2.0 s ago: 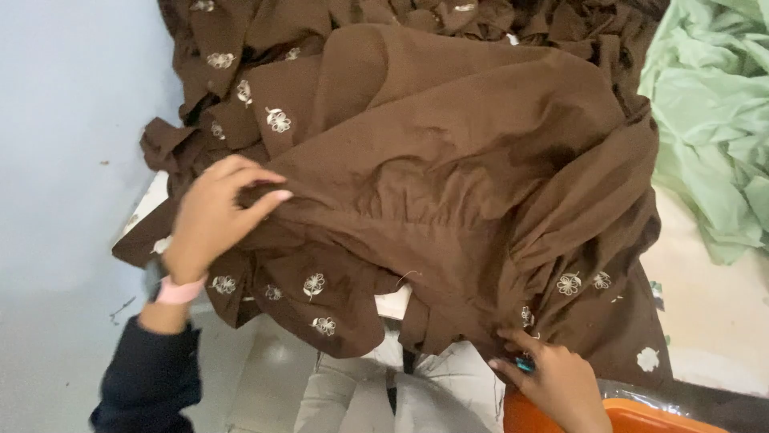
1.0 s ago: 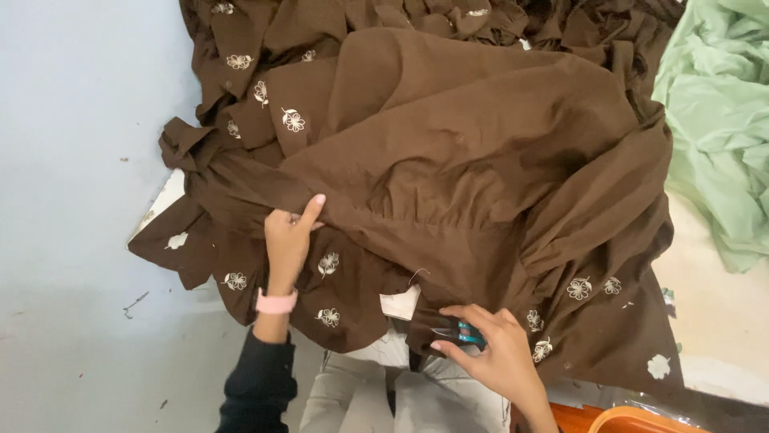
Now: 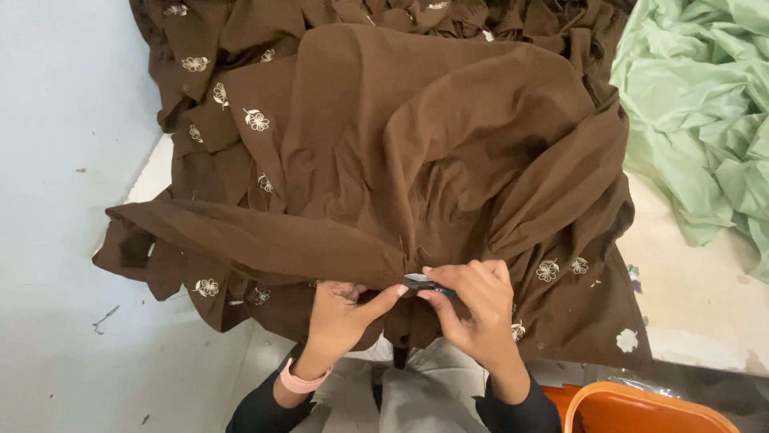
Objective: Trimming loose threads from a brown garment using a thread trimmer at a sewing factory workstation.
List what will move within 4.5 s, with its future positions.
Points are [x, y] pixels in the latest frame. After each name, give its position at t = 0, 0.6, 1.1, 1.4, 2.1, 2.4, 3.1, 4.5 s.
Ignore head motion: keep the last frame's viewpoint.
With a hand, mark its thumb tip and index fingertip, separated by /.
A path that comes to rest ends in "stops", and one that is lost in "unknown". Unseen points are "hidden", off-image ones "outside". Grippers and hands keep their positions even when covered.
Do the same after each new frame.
brown embroidered garment: [396, 180] [397, 178] [398, 183] [392, 190] [396, 204] [401, 180] [401, 180] [398, 215]
teal and black thread trimmer: [433, 286] [436, 282] [434, 313] [472, 320] [601, 417] outside [623, 394] [615, 296]
left hand: [401, 287]/[397, 286] [413, 290]/[408, 290] [418, 295]/[423, 294] [413, 294]/[377, 317] [237, 217]/[258, 263] [115, 223]/[131, 202] [447, 256]/[451, 248] [473, 258]/[464, 273]
right hand: [424, 286]/[426, 278] [433, 285]/[436, 278] [455, 289]/[422, 278] [443, 300]/[443, 312] [642, 386]/[618, 414] [650, 416]/outside [583, 369]/[584, 342] [585, 283]/[619, 266]

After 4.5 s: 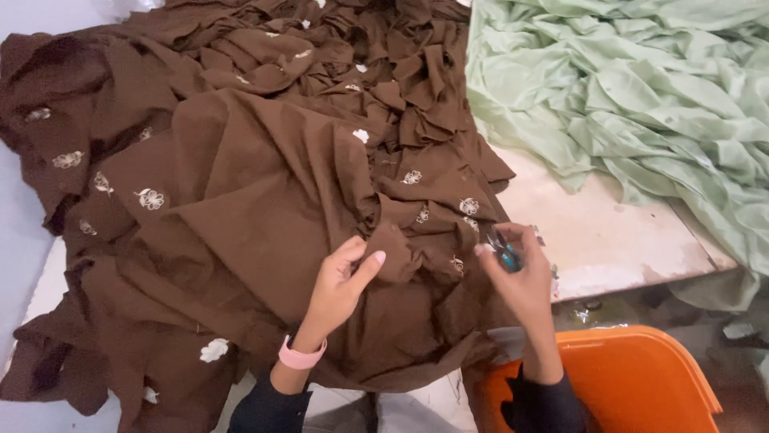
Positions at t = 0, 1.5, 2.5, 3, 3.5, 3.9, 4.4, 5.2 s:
brown embroidered garment: [300, 241] [298, 225] [295, 225] [292, 224] [291, 224] [290, 223] [287, 221] [287, 233]
teal and black thread trimmer: [503, 251] [432, 261] [428, 266] [430, 261] [413, 269] [419, 281] [428, 292] [453, 364]
left hand: [379, 257]/[376, 274] [364, 259]/[356, 275] [381, 275]/[372, 248] [374, 273]/[372, 246] [382, 278]/[379, 250] [376, 276]/[385, 279] [386, 293]/[389, 304] [399, 334]/[394, 346]
right hand: [478, 249]/[498, 226] [420, 258]/[418, 254] [410, 265]/[414, 248] [411, 263]/[417, 247] [399, 271]/[399, 263] [404, 286]/[405, 270] [412, 293]/[414, 286] [424, 359]/[419, 346]

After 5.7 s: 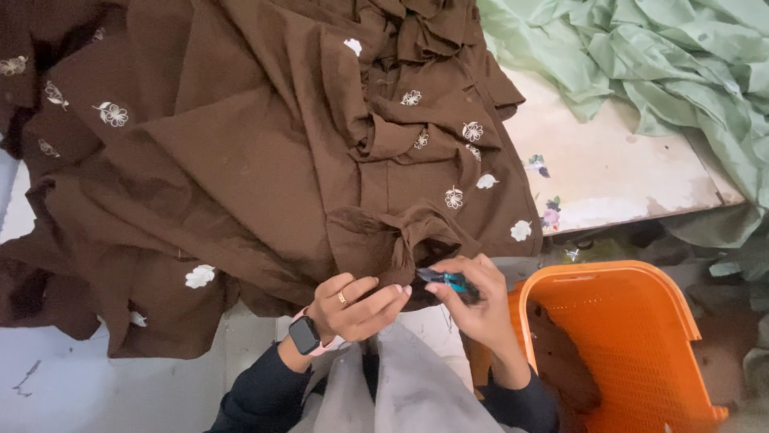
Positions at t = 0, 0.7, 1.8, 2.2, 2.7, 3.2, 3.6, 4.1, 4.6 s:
teal and black thread trimmer: [447, 281] [457, 289] [454, 276] [435, 260] [427, 263] [447, 270] [444, 272] [440, 289] [442, 276]
left hand: [403, 290]/[399, 303] [406, 266]/[428, 254] [387, 266]/[418, 249] [420, 275]/[412, 267] [426, 271]/[413, 263] [398, 254]/[393, 263] [392, 255]/[391, 276] [407, 261]/[411, 274] [379, 249]/[391, 274]
right hand: [428, 283]/[431, 271] [437, 284]/[438, 264] [439, 274]/[451, 250] [444, 258]/[441, 249] [443, 260]/[437, 254] [429, 278]/[439, 267] [426, 275]/[430, 271] [417, 276]/[412, 262] [427, 274]/[439, 262]

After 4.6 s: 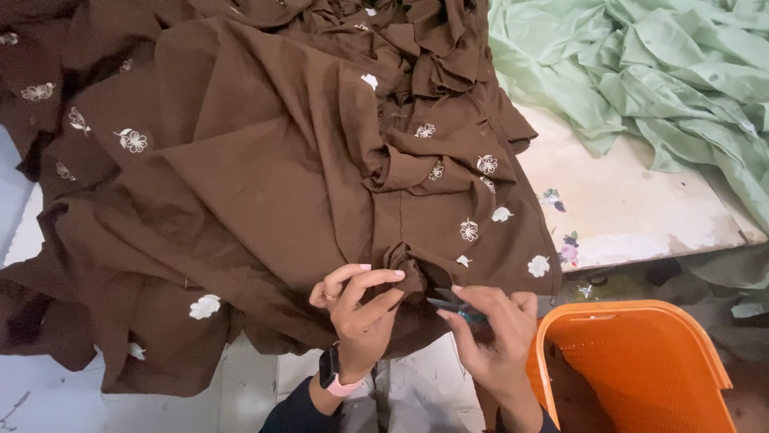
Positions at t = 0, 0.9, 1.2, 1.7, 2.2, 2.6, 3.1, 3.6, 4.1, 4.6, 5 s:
teal and black thread trimmer: [458, 309] [459, 266] [422, 267] [401, 291] [409, 290] [417, 302] [432, 293] [413, 289] [413, 293] [426, 306] [432, 308]
left hand: [390, 279]/[402, 306] [376, 294]/[373, 290] [340, 283]/[357, 271] [349, 292]/[351, 311] [353, 295]/[363, 301] [358, 298]/[360, 309] [356, 290]/[353, 312] [363, 289]/[370, 303] [370, 291]/[368, 275] [349, 304]/[379, 297] [381, 307]/[384, 308]
right hand: [442, 306]/[454, 294] [433, 250]/[434, 258] [406, 262]/[403, 261] [384, 296]/[388, 279] [394, 292]/[397, 285] [386, 291]/[390, 275] [410, 290]/[414, 267] [395, 287]/[402, 291] [399, 298]/[407, 283] [410, 305]/[416, 300] [417, 313]/[428, 301]

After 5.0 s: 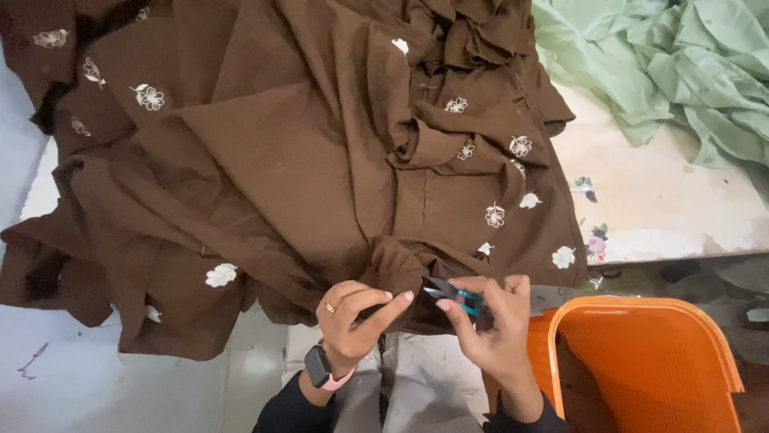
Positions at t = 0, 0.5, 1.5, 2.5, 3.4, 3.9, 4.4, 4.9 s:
teal and black thread trimmer: [455, 297] [454, 294] [441, 305] [463, 298] [436, 302] [447, 296] [451, 355] [449, 370]
left hand: [402, 292]/[407, 294] [406, 296]/[405, 296] [373, 267]/[369, 237] [369, 283]/[378, 255] [395, 296]/[400, 259] [410, 311]/[399, 266] [382, 289]/[387, 287] [371, 278]/[355, 301]
right hand: [439, 301]/[452, 290] [440, 289]/[449, 285] [416, 293]/[421, 291] [431, 285]/[437, 292] [428, 298]/[433, 289] [447, 294]/[448, 289] [428, 334]/[421, 321] [419, 358]/[415, 357]

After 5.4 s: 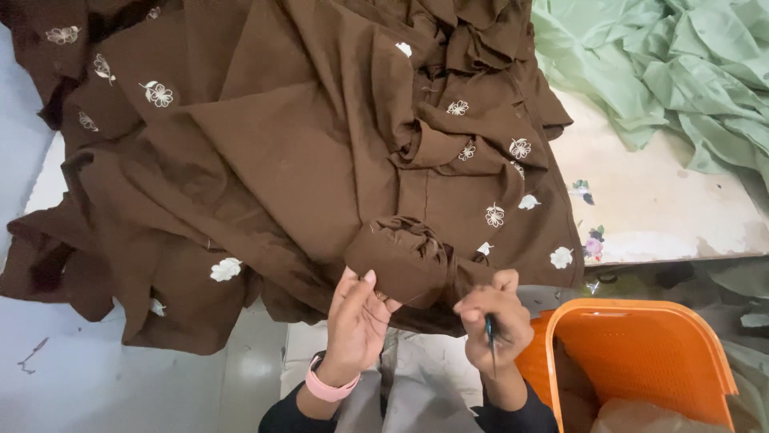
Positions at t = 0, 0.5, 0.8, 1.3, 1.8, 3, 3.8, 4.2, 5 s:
brown embroidered garment: [326, 159] [326, 162] [328, 168] [329, 171] [328, 172] [327, 177] [332, 180] [332, 176] [327, 168]
teal and black thread trimmer: [490, 337] [476, 327] [476, 318] [477, 383] [468, 371] [461, 340] [501, 313] [475, 301] [503, 339]
left hand: [372, 275]/[378, 264] [393, 280]/[391, 246] [396, 274]/[396, 239] [396, 271]/[390, 235] [393, 286]/[381, 284] [414, 297]/[367, 243] [413, 290]/[347, 227] [401, 279]/[352, 230] [400, 286]/[352, 234]
right hand: [470, 314]/[457, 314] [450, 300]/[443, 297] [456, 291]/[450, 291] [450, 363]/[438, 338] [427, 333]/[435, 316] [439, 311]/[433, 320] [478, 287]/[481, 287] [443, 280]/[457, 266] [488, 303]/[474, 326]

